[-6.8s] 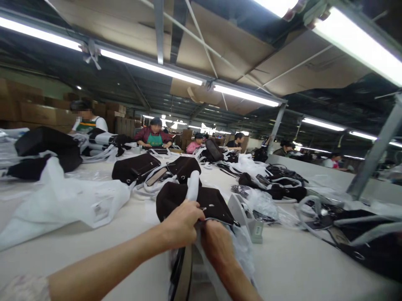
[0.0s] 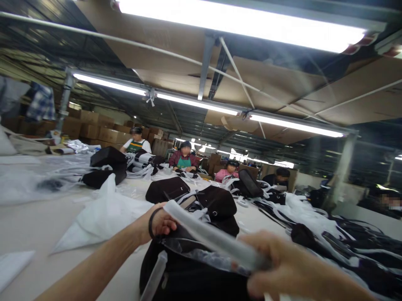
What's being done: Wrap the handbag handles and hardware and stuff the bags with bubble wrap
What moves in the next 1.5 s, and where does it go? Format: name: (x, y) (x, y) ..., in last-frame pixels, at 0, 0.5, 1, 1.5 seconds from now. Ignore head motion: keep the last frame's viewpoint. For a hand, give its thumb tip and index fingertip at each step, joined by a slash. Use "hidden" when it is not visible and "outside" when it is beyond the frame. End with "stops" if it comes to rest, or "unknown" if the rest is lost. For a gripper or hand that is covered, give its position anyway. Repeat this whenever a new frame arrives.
black handbag with white-wrapped handles: (195, 268) (196, 257) (193, 266) (201, 281)
right hand: (239, 272)/(230, 260) (237, 200)/(236, 195) (175, 214)/(180, 221) (184, 206)/(179, 206)

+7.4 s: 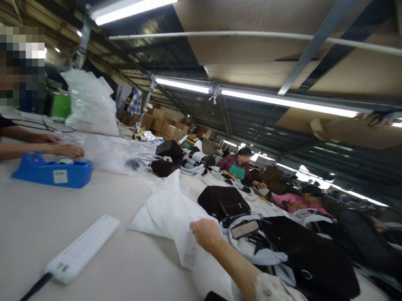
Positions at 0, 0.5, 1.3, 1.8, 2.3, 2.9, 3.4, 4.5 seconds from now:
black handbag with white-wrapped handles: (217, 297) (217, 297) outside outside outside outside outside outside
right hand: (197, 231)/(193, 233) outside unknown

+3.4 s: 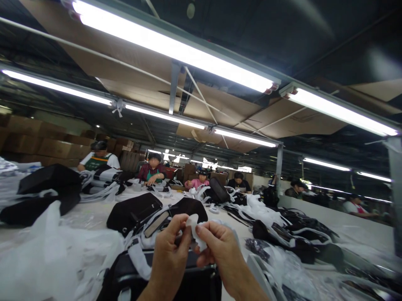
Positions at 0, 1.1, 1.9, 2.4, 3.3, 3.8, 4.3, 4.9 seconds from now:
black handbag with white-wrapped handles: (163, 278) (163, 280) (164, 290) (158, 292) outside (137, 291) (145, 278) outside
white wrapping strip: (195, 231) (201, 234) (199, 218) (186, 171) (167, 196) (158, 193) stops
left hand: (192, 226)/(193, 225) (190, 235)/(198, 236) (192, 219)/(193, 225) (182, 182)/(178, 185) (169, 181)/(170, 179) outside (209, 280)/(205, 293) (212, 280)/(209, 290)
right hand: (194, 223)/(193, 237) (194, 219)/(194, 227) (192, 183)/(198, 194) (210, 245)/(212, 225) outside/(193, 279) (209, 295)/outside outside/(230, 286) (254, 295)/(243, 276)

